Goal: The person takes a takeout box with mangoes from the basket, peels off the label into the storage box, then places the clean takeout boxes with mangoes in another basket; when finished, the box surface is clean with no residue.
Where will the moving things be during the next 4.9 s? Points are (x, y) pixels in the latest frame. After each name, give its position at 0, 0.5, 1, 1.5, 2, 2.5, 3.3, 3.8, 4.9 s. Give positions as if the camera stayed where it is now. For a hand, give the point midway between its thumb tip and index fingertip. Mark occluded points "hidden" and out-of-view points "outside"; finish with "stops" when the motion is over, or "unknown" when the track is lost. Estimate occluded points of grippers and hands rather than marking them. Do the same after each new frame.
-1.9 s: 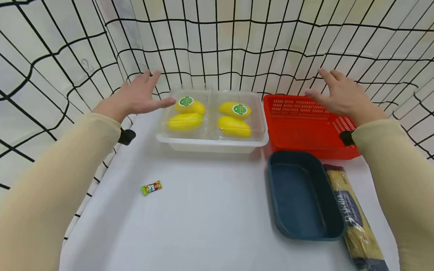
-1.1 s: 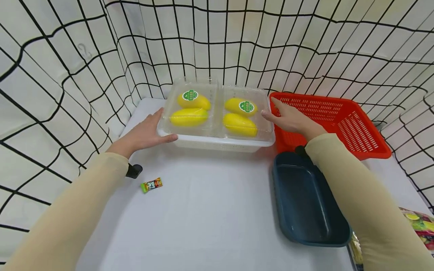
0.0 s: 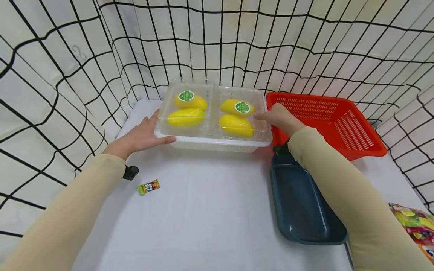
clear plastic box with two mangoes: (238, 115) (240, 111) (243, 110) (248, 109) (261, 102) (259, 96) (220, 187) (213, 198) (213, 199)
round green and white label: (242, 108) (242, 101) (243, 100) (248, 99) (255, 95) (256, 87) (222, 171) (216, 190) (213, 189)
right hand: (253, 115) (250, 109) (256, 100) (263, 93) (269, 86) (271, 79) (245, 169) (234, 189) (231, 191)

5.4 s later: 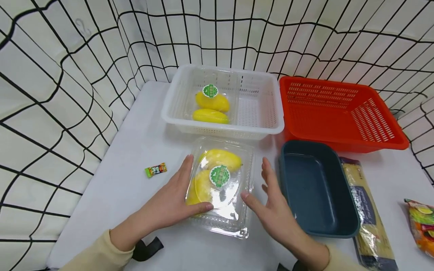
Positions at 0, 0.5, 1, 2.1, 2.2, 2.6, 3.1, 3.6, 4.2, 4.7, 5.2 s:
clear plastic box with two mangoes: (220, 187) (216, 191) (218, 187) (213, 179) (212, 179) (213, 179) (213, 179) hidden hidden (214, 181) (214, 180)
round green and white label: (220, 175) (219, 180) (217, 178) (211, 174) (212, 174) (212, 174) (211, 174) (211, 173) (211, 175) stops
left hand: (194, 178) (193, 173) (187, 163) (177, 164) stops
right hand: (242, 171) (229, 149) (233, 160) (235, 167) (235, 167) (235, 167) (235, 167) (233, 157) (199, 179) (199, 182) (197, 178)

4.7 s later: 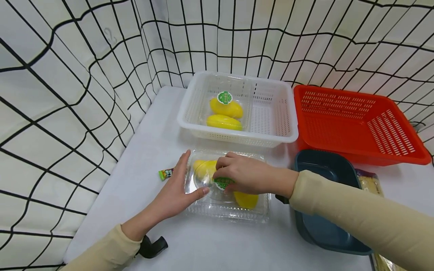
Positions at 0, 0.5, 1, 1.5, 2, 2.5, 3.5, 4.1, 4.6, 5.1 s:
clear plastic box with two mangoes: (227, 187) (226, 186) (226, 186) (226, 186) (226, 186) (228, 184) hidden (237, 183) (240, 182) (243, 181)
round green and white label: (222, 182) (222, 182) (223, 183) (224, 185) (226, 185) (253, 177) (307, 171) (305, 172) stops
right hand: (211, 187) (210, 183) (208, 183) (209, 183) (219, 181) (255, 176) (304, 169) (302, 172) stops

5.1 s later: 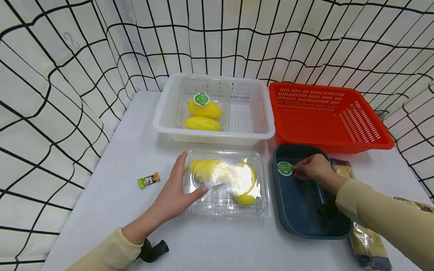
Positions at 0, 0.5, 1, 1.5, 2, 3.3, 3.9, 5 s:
clear plastic box with two mangoes: (224, 182) (224, 182) (224, 182) (220, 186) (222, 192) stops
right hand: (285, 168) (260, 153) (228, 177) (227, 183) (230, 187) (231, 191) (234, 181) (237, 188)

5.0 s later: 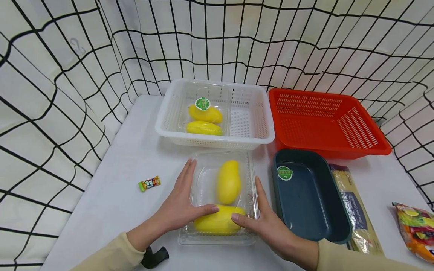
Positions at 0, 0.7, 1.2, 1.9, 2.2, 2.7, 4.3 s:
clear plastic box with two mangoes: (222, 196) (229, 197) (235, 195) (279, 118) (306, 98) (315, 109) (304, 120)
left hand: (199, 181) (184, 138) (170, 117) stops
right hand: (237, 192) (248, 192) (254, 188) (302, 119) (319, 97) (324, 105) (311, 122)

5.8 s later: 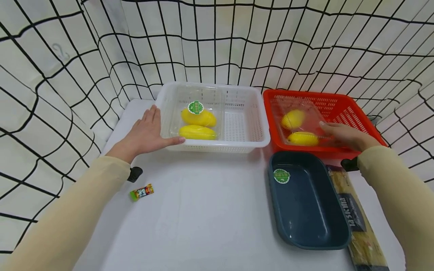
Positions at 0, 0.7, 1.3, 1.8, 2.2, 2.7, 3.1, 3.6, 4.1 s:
clear plastic box with two mangoes: (198, 116) (198, 116) (198, 116) (198, 116) (198, 116) (195, 115) (192, 112) (188, 110) (186, 108)
right hand: (311, 125) (291, 82) (221, 91) (212, 103) (207, 107) (202, 106) (203, 99) (194, 101) (192, 103)

